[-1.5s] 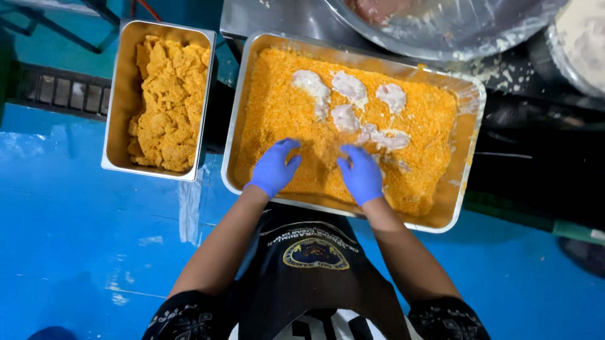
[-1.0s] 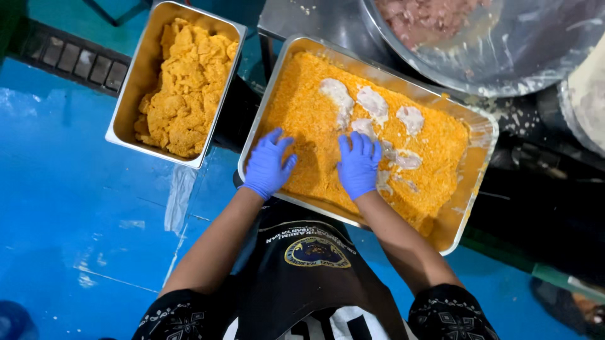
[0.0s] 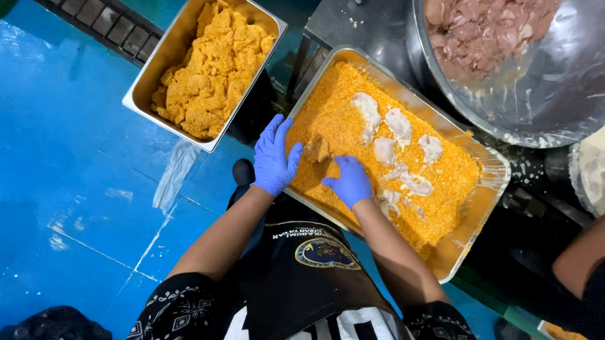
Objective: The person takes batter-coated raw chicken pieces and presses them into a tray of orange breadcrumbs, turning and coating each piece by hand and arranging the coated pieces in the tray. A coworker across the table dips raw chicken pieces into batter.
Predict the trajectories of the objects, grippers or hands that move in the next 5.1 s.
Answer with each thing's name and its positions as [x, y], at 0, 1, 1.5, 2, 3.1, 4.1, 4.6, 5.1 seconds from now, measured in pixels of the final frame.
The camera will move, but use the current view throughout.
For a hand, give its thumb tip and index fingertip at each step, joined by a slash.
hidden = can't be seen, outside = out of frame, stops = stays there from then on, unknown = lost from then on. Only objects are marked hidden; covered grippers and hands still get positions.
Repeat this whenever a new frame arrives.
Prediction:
breadcrumb-coated chicken piece: [320, 149] [326, 152] [330, 154] [320, 147] [326, 136] [328, 139] [338, 137] [341, 135]
left hand: [300, 146]/[288, 119] [300, 149]/[291, 123] [301, 148]/[291, 122] [301, 145]/[290, 119] [298, 153]/[291, 127] [299, 152]/[291, 126] [308, 165]/[304, 138] [317, 195]/[318, 185]
right hand: [326, 180]/[338, 158] [297, 170]/[308, 139] [323, 181]/[324, 138] [324, 152]/[324, 138] [317, 144]/[326, 119] [314, 150]/[326, 117] [344, 133]/[354, 123] [348, 132]/[352, 124]

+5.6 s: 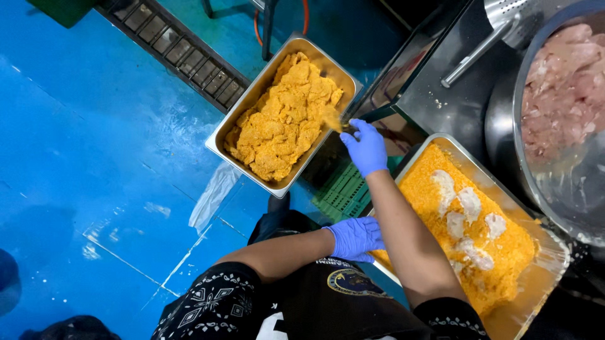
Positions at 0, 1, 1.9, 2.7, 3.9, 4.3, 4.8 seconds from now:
left hand: [370, 262]/[391, 244] [375, 240]/[380, 210] [369, 234]/[381, 222] [372, 229]/[383, 217] stops
right hand: [345, 137]/[353, 125] [411, 247]/[404, 243] [407, 223]/[396, 217] [396, 224]/[402, 213] [385, 234]/[392, 221] [381, 242]/[390, 229] [411, 247]/[411, 236]

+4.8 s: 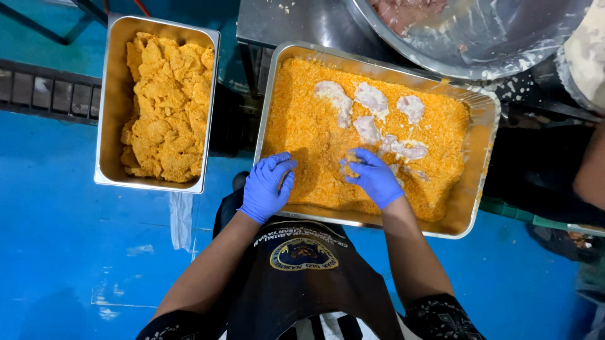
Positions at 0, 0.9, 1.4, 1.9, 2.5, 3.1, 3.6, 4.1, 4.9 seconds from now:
batter-coated chicken piece: [335, 97] [330, 94] [329, 98] [338, 88] [309, 128] stops
right hand: [354, 168]/[351, 156] [334, 93]/[335, 79] [326, 103]/[329, 95] [345, 82]/[345, 72] [304, 159]/[307, 131] [296, 199]/[289, 181] [315, 126]/[317, 117] [319, 126]/[318, 99] [293, 172]/[294, 137]

